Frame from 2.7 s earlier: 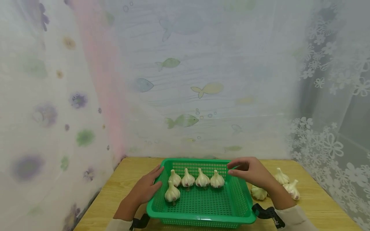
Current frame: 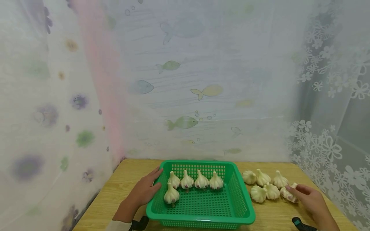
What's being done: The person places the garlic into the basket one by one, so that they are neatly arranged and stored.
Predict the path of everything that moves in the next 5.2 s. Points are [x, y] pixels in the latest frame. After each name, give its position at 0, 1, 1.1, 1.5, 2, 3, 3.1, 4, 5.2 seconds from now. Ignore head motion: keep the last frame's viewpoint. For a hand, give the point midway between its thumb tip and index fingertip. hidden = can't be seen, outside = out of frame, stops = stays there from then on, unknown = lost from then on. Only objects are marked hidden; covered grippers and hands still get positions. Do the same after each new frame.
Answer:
white garlic bulb: [288, 193] [292, 190] [293, 189] [294, 182] [287, 175] [258, 162] [253, 160] [223, 165] [197, 174]
right hand: [291, 186] [295, 182] [295, 180] [297, 173] [288, 167] [257, 153] [253, 152] [219, 159] [194, 169]

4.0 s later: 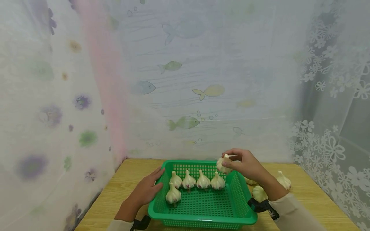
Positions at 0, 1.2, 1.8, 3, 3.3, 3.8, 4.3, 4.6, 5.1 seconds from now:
white garlic bulb: [224, 165] [199, 174] [192, 183] [188, 193] stops
right hand: [221, 159] [196, 169] [193, 182] [186, 189] [186, 190] [188, 192] [187, 190] [188, 189] [203, 190]

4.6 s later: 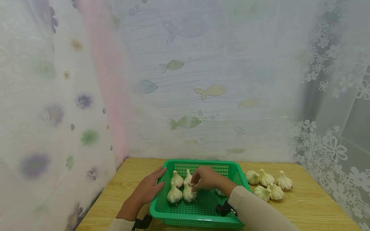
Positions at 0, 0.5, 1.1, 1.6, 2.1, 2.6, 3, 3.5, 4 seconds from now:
right hand: [190, 188] [204, 190] [202, 186] [205, 177] [213, 167] [228, 167] [243, 165] [260, 166] [270, 176]

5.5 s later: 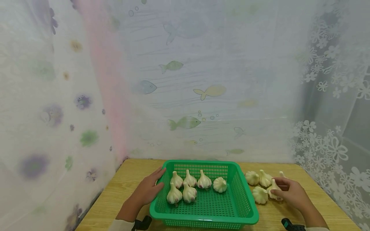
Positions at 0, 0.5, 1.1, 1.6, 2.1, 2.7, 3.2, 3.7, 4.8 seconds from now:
white garlic bulb: [275, 192] [275, 189] [274, 181] [269, 175] [265, 172] [258, 170] [248, 168] [235, 166] [215, 176]
right hand: [269, 184] [272, 180] [269, 175] [266, 169] [262, 165] [255, 165] [246, 164] [233, 162] [211, 172]

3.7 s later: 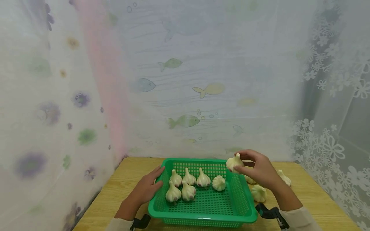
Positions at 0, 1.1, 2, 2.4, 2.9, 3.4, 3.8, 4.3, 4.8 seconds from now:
white garlic bulb: [235, 164] [214, 174] [208, 185] [206, 189] [204, 191] [204, 192] stops
right hand: [232, 160] [210, 170] [205, 181] [202, 184] [201, 187] [200, 188] [201, 190] [203, 192] [204, 189]

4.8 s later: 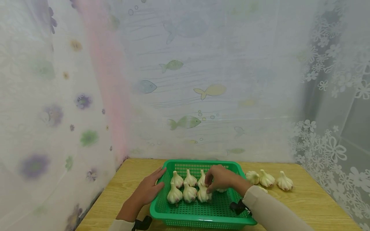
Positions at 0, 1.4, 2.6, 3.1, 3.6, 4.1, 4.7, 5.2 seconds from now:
right hand: [204, 189] [235, 168] [263, 170] [261, 180] [258, 185] stops

